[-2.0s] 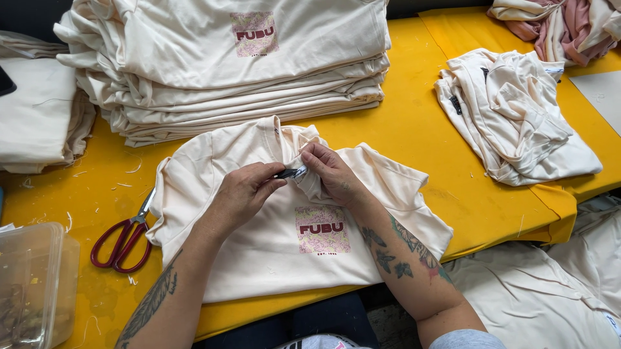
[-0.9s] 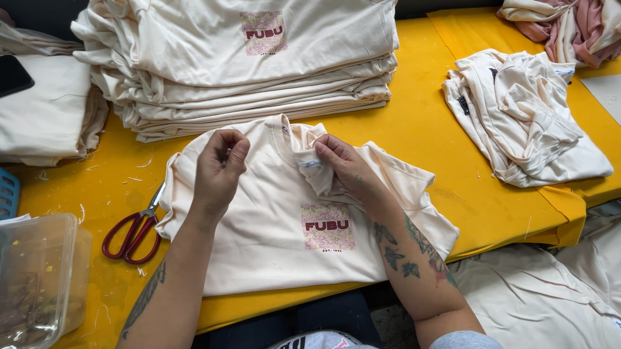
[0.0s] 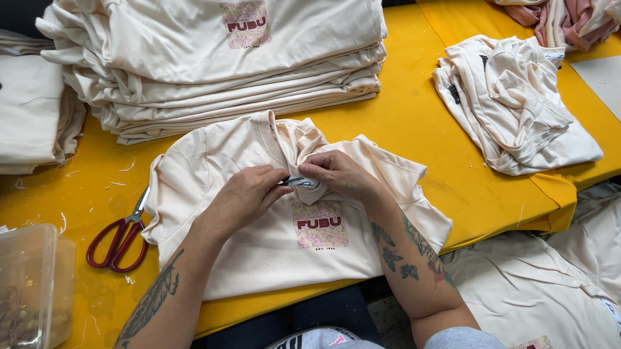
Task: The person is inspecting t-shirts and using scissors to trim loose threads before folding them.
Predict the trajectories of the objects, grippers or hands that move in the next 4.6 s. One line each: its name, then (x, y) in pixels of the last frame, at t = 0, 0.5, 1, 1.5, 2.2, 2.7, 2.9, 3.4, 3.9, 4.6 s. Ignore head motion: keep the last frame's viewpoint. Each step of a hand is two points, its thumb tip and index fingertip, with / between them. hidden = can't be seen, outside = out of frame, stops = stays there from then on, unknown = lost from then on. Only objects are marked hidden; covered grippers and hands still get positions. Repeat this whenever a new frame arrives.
cream FUBU t-shirt: (289, 213) (287, 215) (287, 215) (287, 217) (287, 217) (290, 215) (289, 216) (291, 222) (290, 227) (288, 209)
pink thread snips with black blades: (284, 181) (267, 176) (251, 170) (252, 174) (253, 185) (245, 212) (254, 212) (274, 213) (273, 215) (199, 141)
left hand: (291, 186)/(291, 177) (288, 175)/(286, 157) (277, 167)/(272, 188) (277, 165)/(274, 185) (282, 190)/(283, 186) (280, 220)/(281, 218) (236, 319)/(227, 329) (272, 222)/(271, 207) (271, 221)/(269, 209) (206, 149)/(212, 141)
right hand: (301, 168)/(300, 178) (294, 197)/(317, 156) (319, 163)/(309, 161) (307, 172)/(301, 191) (300, 179)/(295, 197) (304, 179)/(295, 192) (296, 192)/(294, 193) (292, 200)/(290, 209) (288, 206)/(287, 218) (386, 108)/(398, 97)

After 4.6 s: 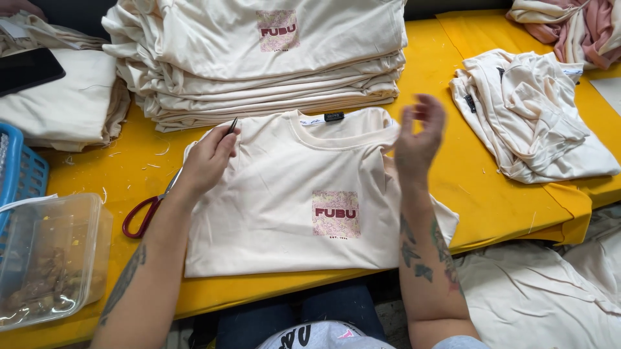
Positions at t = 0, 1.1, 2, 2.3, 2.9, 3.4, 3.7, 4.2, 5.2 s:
pink thread snips with black blades: (230, 130) (209, 130) hidden hidden (235, 146) (264, 147) (266, 147) (266, 147) (258, 142)
left hand: (236, 137)/(241, 131) (213, 112)/(247, 140) (267, 147)/(253, 139) (274, 151)/(271, 152) (257, 142)/(248, 135) (266, 157)/(266, 133) (268, 159)/(268, 134) (268, 153)/(268, 135) (263, 147)/(262, 128)
right hand: (403, 108)/(415, 97) (289, 125)/(287, 130) (290, 132)/(295, 135) (296, 131)/(309, 141) (280, 136)/(293, 150) (284, 135)/(298, 148) (284, 135)/(298, 148) (280, 137)/(295, 151) (285, 134)/(303, 148)

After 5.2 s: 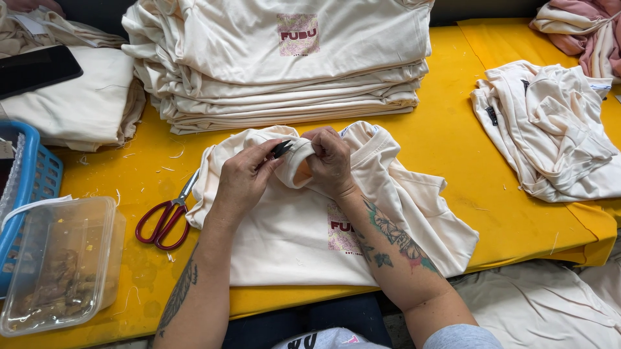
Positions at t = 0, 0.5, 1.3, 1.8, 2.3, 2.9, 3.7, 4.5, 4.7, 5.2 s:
pink thread snips with black blades: (277, 150) (281, 151) (290, 155) (285, 152) (284, 154) (280, 154) (283, 157) (278, 152) stops
left hand: (282, 156)/(282, 136) (285, 158)/(287, 139) (291, 162)/(296, 140) (285, 157)/(290, 138) (286, 158)/(292, 140) (285, 156)/(290, 139) (284, 160)/(292, 144) (282, 157)/(285, 142) (281, 159)/(284, 141) (275, 160)/(280, 145)
right hand: (304, 142)/(322, 157) (302, 141)/(312, 157) (301, 145)/(302, 154) (300, 145)/(300, 154) (298, 149)/(297, 154) (296, 154)/(296, 152) (294, 150)/(294, 154) (295, 151)/(294, 151) stops

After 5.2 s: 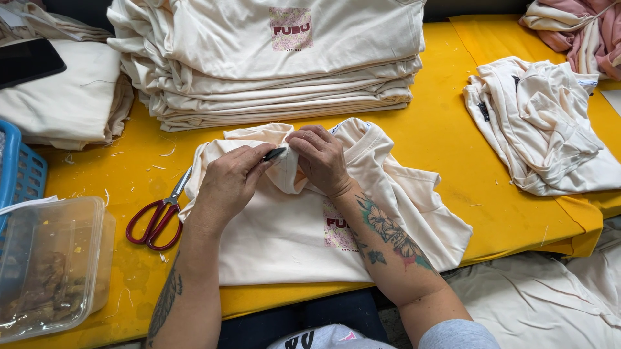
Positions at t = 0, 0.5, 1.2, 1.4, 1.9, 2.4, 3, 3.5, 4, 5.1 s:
cream FUBU t-shirt: (314, 207) (316, 206) (316, 206) (316, 206) (316, 206) (316, 206) (323, 210) (351, 204) (333, 209) (340, 204)
pink thread snips with black blades: (271, 155) (275, 154) (263, 145) (269, 147) (277, 148) (278, 147) (207, 127) (159, 161) stops
clear plastic snack container: (54, 268) (54, 268) (54, 268) (54, 268) (54, 268) (54, 268) (54, 268) (54, 268) (54, 268) (29, 280)
clear plastic container lid: (47, 266) (47, 266) (47, 266) (47, 266) (47, 266) (47, 266) (47, 266) (47, 266) (47, 266) (29, 274)
left hand: (271, 159)/(275, 144) (275, 160)/(279, 143) (268, 150)/(268, 132) (273, 152)/(274, 133) (275, 155)/(280, 136) (276, 154)/(282, 136) (214, 141)/(200, 123) (283, 167)/(279, 163) (226, 223)/(210, 227) outside/(17, 348)
right hand: (289, 149)/(288, 146) (295, 144)/(294, 144) (302, 137)/(296, 140) (302, 138)/(296, 140) (299, 138)/(294, 142) (298, 140)/(292, 143) (319, 146)/(334, 113) (440, 166)/(451, 142) (439, 227)/(457, 237) (58, 340)/(60, 322)

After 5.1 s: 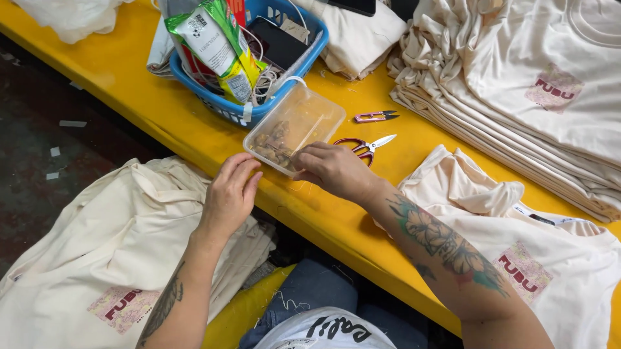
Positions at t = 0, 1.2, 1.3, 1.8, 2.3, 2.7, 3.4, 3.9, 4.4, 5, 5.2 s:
clear plastic snack container: (294, 131) (278, 153) stops
clear plastic container lid: (294, 127) (285, 130) (287, 129) (290, 121) (303, 130) (315, 126) (295, 111) (285, 113) (283, 114) (282, 114) (281, 121)
left hand: (261, 173)/(260, 164) (259, 187)/(221, 127) (251, 185)/(222, 124) (280, 144)/(283, 139) (271, 143)/(286, 117) (225, 119)/(224, 114) (261, 131)/(260, 125) (264, 135)/(261, 126) (263, 142)/(263, 128) stops
right hand: (291, 180)/(297, 170) (240, 158)/(255, 150) (241, 143)/(257, 139) (255, 120)/(270, 111) (272, 131)/(278, 122) (278, 126)/(280, 118) (275, 101)/(286, 93) (274, 102)/(287, 100) (279, 103)/(289, 102) (290, 108)/(284, 111) (290, 123)/(276, 131)

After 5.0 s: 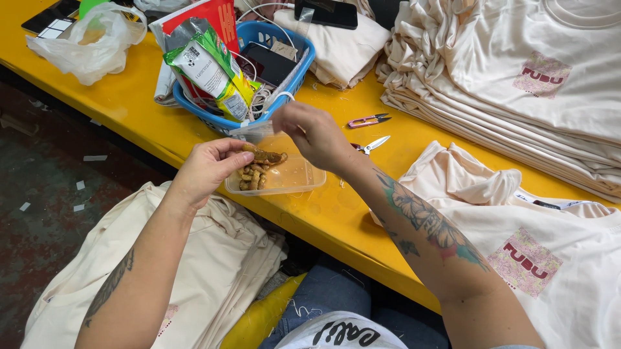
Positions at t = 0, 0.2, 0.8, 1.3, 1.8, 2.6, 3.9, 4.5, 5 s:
cream FUBU t-shirt: (514, 239) (514, 239) (514, 239) (514, 239) (514, 239) (514, 239) (514, 239) (514, 239) (501, 228)
clear plastic snack container: (277, 167) (277, 167) (277, 167) (277, 167) (277, 167) (274, 173) (313, 107) stops
clear plastic container lid: (275, 131) (275, 137) (275, 138) (276, 150) (273, 159) (274, 171) (313, 101) stops
brown snack piece: (265, 157) (265, 157) (264, 156) (316, 324) hidden hidden hidden hidden hidden
left hand: (255, 157)/(255, 146) (257, 158)/(256, 146) (255, 160)/(255, 147) (305, 306)/(323, 287) (283, 240)/(278, 210) (227, 165)/(230, 144) (309, 246)/(306, 231) (341, 260)/(336, 260) (316, 283)/(309, 283)
right hand: (280, 125)/(274, 128) (281, 138)/(269, 147) (279, 145)/(265, 143) (262, 191)/(246, 181) (229, 197)/(230, 183) (299, 170)/(313, 141) (536, 173)/(556, 152) outside (559, 266)/(559, 248)

